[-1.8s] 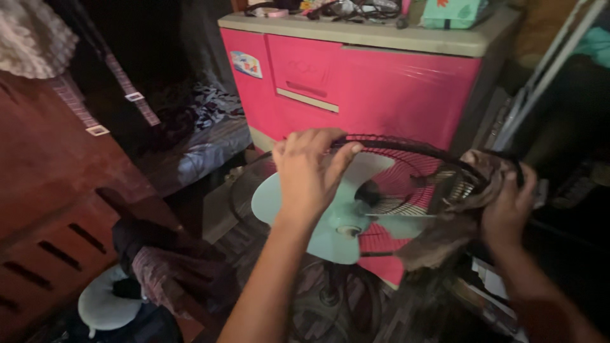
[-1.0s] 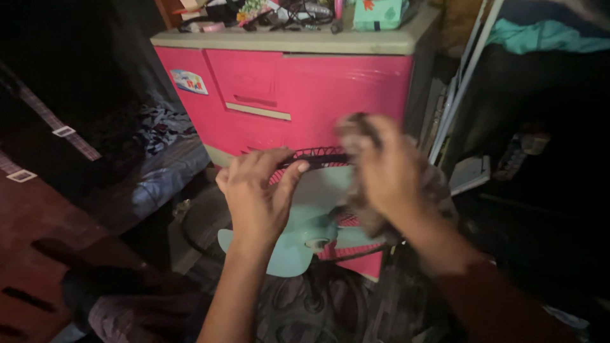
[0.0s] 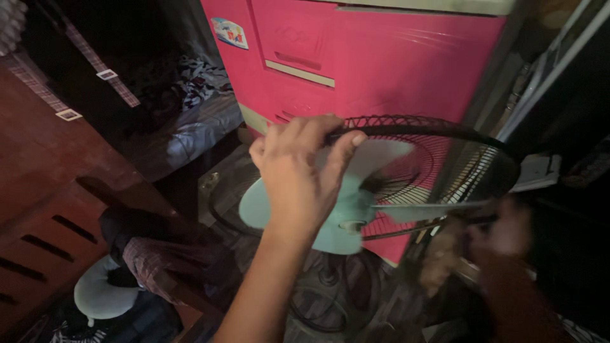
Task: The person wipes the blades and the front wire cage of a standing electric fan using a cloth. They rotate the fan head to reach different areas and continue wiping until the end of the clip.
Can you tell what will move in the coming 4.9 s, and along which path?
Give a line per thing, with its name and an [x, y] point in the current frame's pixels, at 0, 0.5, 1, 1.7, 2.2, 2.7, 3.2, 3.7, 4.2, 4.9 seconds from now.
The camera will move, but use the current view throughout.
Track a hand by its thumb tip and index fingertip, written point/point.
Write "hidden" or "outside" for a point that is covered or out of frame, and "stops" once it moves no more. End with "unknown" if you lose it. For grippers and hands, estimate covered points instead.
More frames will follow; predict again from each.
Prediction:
black standing fan with pale blue blades: [353, 208] [359, 204] [353, 200] [352, 194] [356, 200] [356, 199] [356, 198] [355, 197] [362, 202] [360, 197]
gray-brown cloth rag: [450, 246] [465, 229] [454, 240] [423, 240] [422, 238] [454, 248] [419, 247] [417, 222] [385, 259] [458, 205]
left hand: [362, 137]/[339, 125] [345, 158]/[323, 118] [315, 270]/[310, 267] [301, 239]/[300, 235] [304, 243]/[304, 241] [302, 240]/[303, 237] [306, 245]/[303, 241] [304, 253]/[307, 257] [305, 255]/[310, 255] [306, 259]/[311, 262]
right hand: [482, 200]/[499, 189] [517, 196]/[535, 187] [478, 226]/[485, 206] [443, 214]/[462, 203] [457, 220]/[469, 208] [466, 212]/[471, 200] [398, 236]/[395, 225] [437, 218]/[440, 212] [354, 254]/[354, 238] [454, 212]/[449, 199]

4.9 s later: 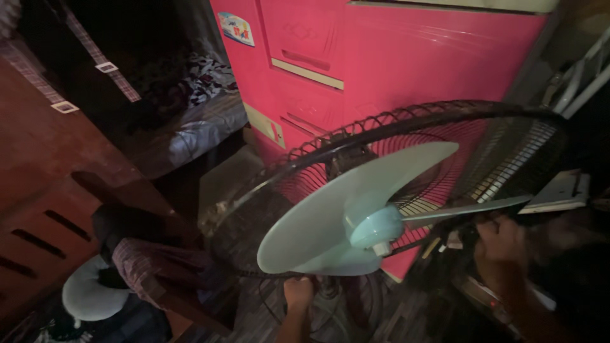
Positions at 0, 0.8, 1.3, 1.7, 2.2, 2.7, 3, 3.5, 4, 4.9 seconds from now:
black standing fan with pale blue blades: [372, 219] [374, 220] [375, 221] [375, 221] [377, 230] [373, 229] [384, 214] [407, 200] [396, 194] [378, 197]
gray-brown cloth rag: [481, 233] [328, 309] [313, 331] [234, 293] [256, 259] [236, 259] [255, 289] [358, 340] [301, 286] [338, 313]
left hand: [309, 279]/[314, 283] [311, 282]/[314, 281] [308, 306]/[313, 304] [213, 311]/[222, 294] [257, 262]/[255, 257] [225, 262]/[216, 243] [251, 299]/[244, 279] [292, 298]/[293, 280] [297, 245]/[294, 231] [350, 274]/[322, 245]
right hand: [477, 240]/[471, 225] [329, 284]/[326, 260] outside/[322, 322] [528, 186]/[535, 142] [446, 157]/[470, 121] [469, 138]/[474, 122] [514, 104]/[510, 102] [501, 147]/[583, 50] [534, 215]/[587, 125] [593, 124]/[567, 111]

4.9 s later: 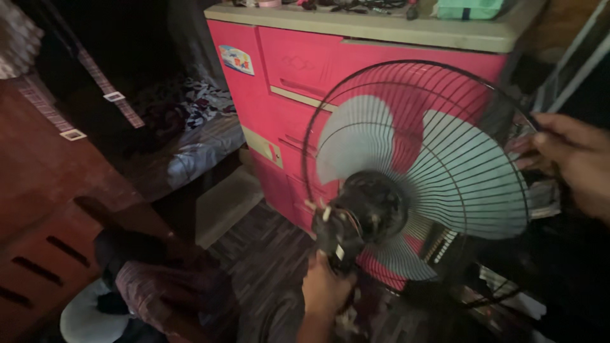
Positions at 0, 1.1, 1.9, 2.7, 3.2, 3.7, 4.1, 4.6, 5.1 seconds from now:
black standing fan with pale blue blades: [376, 204] [330, 225] [326, 219] [308, 205] [298, 199] [298, 199] [305, 191] [303, 193] [300, 197]
gray-brown cloth rag: [345, 310] hidden [334, 339] [335, 307] [342, 268] [409, 171] [347, 121] [339, 96] [322, 85]
left hand: [354, 274]/[328, 249] [352, 321]/[319, 287] [346, 315]/[321, 293] [342, 285]/[327, 281] [350, 254]/[350, 265] [303, 147]/[286, 127] [296, 128]/[254, 72] [296, 131]/[254, 77] [281, 125]/[249, 77]
right hand: [540, 137]/[522, 127] [417, 94]/[414, 87] [412, 104]/[407, 99] [362, 82]/[356, 75] [375, 195]/[375, 165] [413, 150]/[409, 135] [334, 148]/[316, 124] [354, 103]/[344, 76] [321, 98]/[308, 69]

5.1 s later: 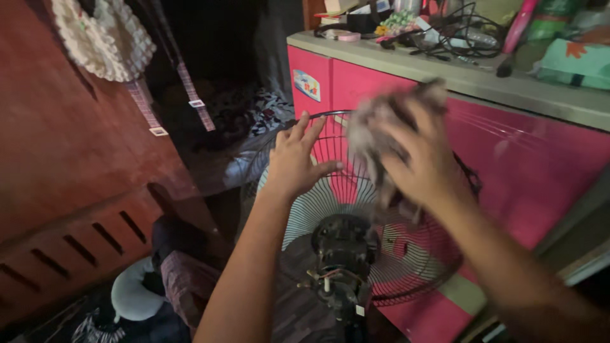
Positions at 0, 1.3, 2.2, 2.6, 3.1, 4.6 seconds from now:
black standing fan with pale blue blades: [344, 242] [348, 239] [357, 236] stops
gray-brown cloth rag: [391, 143] [359, 213] [360, 167] [401, 193] [386, 254] [389, 160]
left hand: [340, 170]/[320, 118] [340, 128]/[339, 117] [353, 155]/[341, 111] [357, 162]/[337, 112] [354, 162]/[344, 111] [353, 145]/[337, 107]
right hand: [386, 154]/[379, 126] [389, 218]/[362, 209] [385, 208]/[365, 190] [434, 210]/[421, 189] [410, 283]/[400, 260] [394, 141]/[388, 111]

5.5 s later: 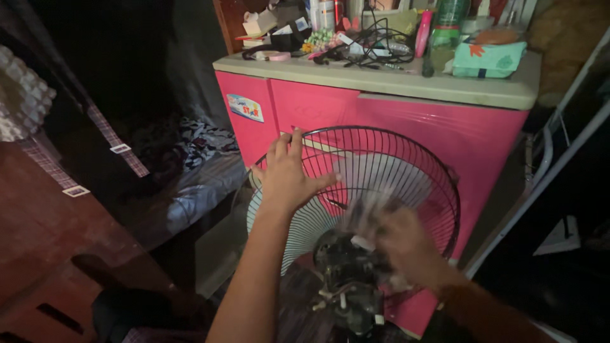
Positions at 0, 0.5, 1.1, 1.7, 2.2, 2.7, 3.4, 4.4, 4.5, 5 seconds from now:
black standing fan with pale blue blades: [345, 253] [350, 255] [350, 257] [347, 256] [349, 258] [348, 253] [351, 257] [352, 268] [352, 268] [358, 251]
gray-brown cloth rag: [374, 224] [410, 184] [407, 286] [402, 258] [464, 228] [401, 276] [405, 242] [319, 210] [280, 203] [321, 225]
left hand: [339, 185]/[296, 133] [341, 191]/[298, 132] [341, 190]/[298, 132] [338, 195]/[294, 137] [333, 193]/[288, 139] [334, 191]/[290, 135] [340, 191]/[293, 140] [309, 207]/[285, 173] [257, 196]/[228, 166] [332, 249]/[338, 230]
right hand: [388, 250]/[379, 237] [428, 179]/[428, 155] [410, 289]/[409, 268] [424, 268]/[429, 244] [475, 216]/[471, 203] [433, 277]/[424, 265] [402, 244]/[397, 231] [340, 173]/[323, 158] [340, 144]/[333, 121] [338, 136]/[347, 125]

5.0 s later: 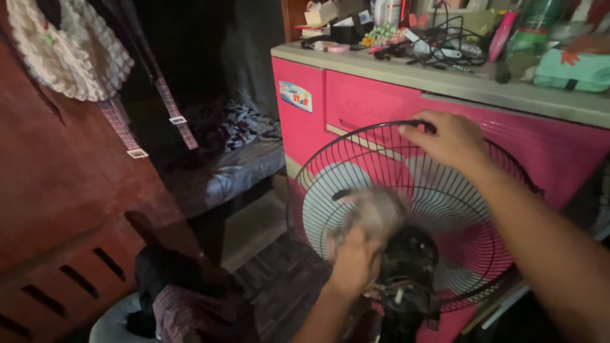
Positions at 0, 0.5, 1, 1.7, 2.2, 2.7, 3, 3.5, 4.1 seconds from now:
black standing fan with pale blue blades: [405, 252] [399, 255] [398, 254] [398, 262] [397, 264] [395, 257] [397, 258] stops
gray-brown cloth rag: [370, 219] [339, 160] [363, 222] [353, 243] [313, 173] [357, 254] [300, 198] [316, 196] [293, 206]
left hand: [378, 245]/[387, 227] [343, 149]/[334, 119] [354, 242]/[354, 216] [364, 255]/[371, 224] [300, 168]/[284, 143] [340, 264]/[338, 240] [289, 189]/[271, 176] [334, 214]/[329, 185] [294, 208]/[292, 200]

